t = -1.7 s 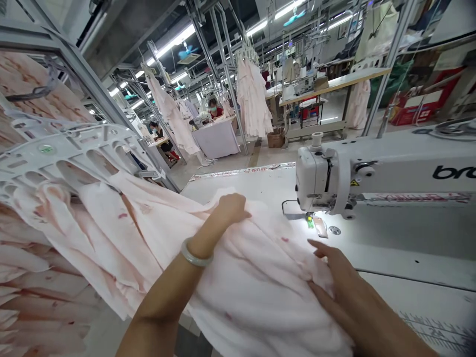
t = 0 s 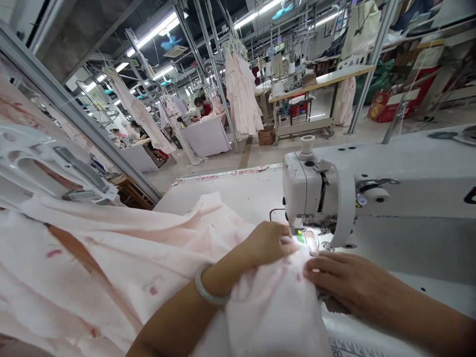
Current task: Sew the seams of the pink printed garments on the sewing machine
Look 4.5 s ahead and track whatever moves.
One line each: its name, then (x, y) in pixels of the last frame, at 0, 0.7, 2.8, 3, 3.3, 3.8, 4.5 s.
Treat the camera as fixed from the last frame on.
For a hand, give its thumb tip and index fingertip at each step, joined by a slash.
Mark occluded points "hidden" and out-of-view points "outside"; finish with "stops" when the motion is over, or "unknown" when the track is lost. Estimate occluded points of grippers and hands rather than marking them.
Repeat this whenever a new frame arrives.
pink printed garment: (205, 248) (205, 250) (205, 267) (207, 265) (209, 261) (209, 251) (212, 257)
left hand: (297, 250)/(282, 249) (294, 253)/(287, 255) (289, 281)/(293, 290) (290, 277)/(295, 286) (299, 292)/(308, 300) (299, 280)/(307, 289) (305, 324)/(309, 288)

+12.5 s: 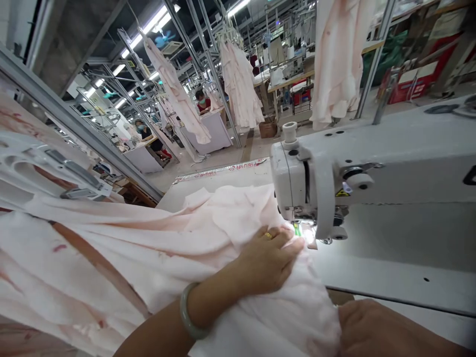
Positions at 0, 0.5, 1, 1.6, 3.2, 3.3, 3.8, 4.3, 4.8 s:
pink printed garment: (208, 243) (206, 247) (208, 245) (211, 236) (212, 223) (213, 223) (209, 226) (211, 227) (213, 230)
left hand: (294, 258)/(302, 244) (273, 250)/(267, 242) (254, 243)/(267, 235) (294, 256)/(296, 242) (270, 232)/(289, 231) (269, 224)/(285, 225) (276, 232)/(284, 233) (283, 244)/(275, 254) (289, 234)/(284, 248)

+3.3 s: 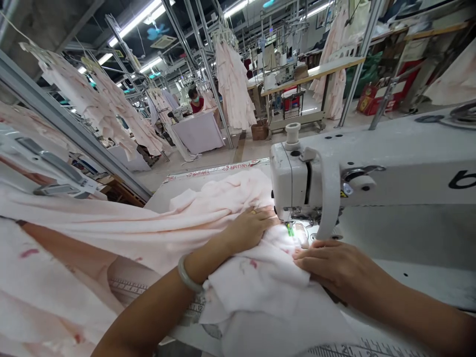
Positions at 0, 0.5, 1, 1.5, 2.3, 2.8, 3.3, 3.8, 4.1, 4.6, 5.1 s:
left hand: (264, 224)/(279, 225) (272, 232)/(279, 233) (279, 244)/(271, 254) (284, 234)/(279, 248) (291, 256)/(284, 249) (290, 259)/(288, 264) (288, 255)/(288, 258) (279, 246)/(294, 243) (285, 254)/(290, 254) (281, 249)/(287, 247) (267, 252)/(266, 254)
right hand: (304, 257)/(298, 272) (306, 249)/(297, 256) (303, 241)/(298, 250) (307, 254)/(303, 263) (321, 264)/(303, 271) (317, 266)/(310, 277) (313, 258)/(295, 252) (321, 259)/(306, 256) (315, 261)/(303, 265) (314, 258)/(301, 251) (319, 304)/(297, 292)

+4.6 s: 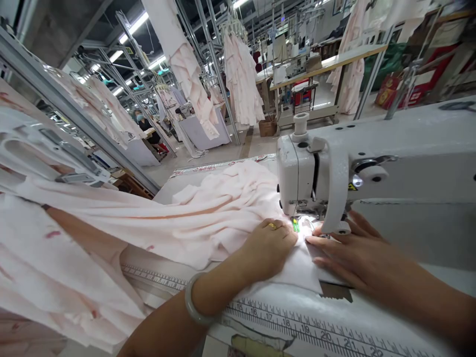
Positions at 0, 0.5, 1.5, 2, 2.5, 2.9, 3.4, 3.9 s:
left hand: (286, 244)/(292, 243) (271, 245)/(270, 248) (297, 276)/(301, 269) (293, 254)/(291, 250) (296, 259)/(290, 261) (304, 260)/(292, 264) (300, 267)/(296, 266) (289, 253)/(299, 241)
right hand: (320, 254)/(306, 246) (322, 298)/(300, 285) (332, 312)/(333, 321) (321, 293)/(316, 294) (326, 274)/(317, 275) (322, 284)/(319, 293) (322, 282)/(307, 275) (315, 278)/(299, 248)

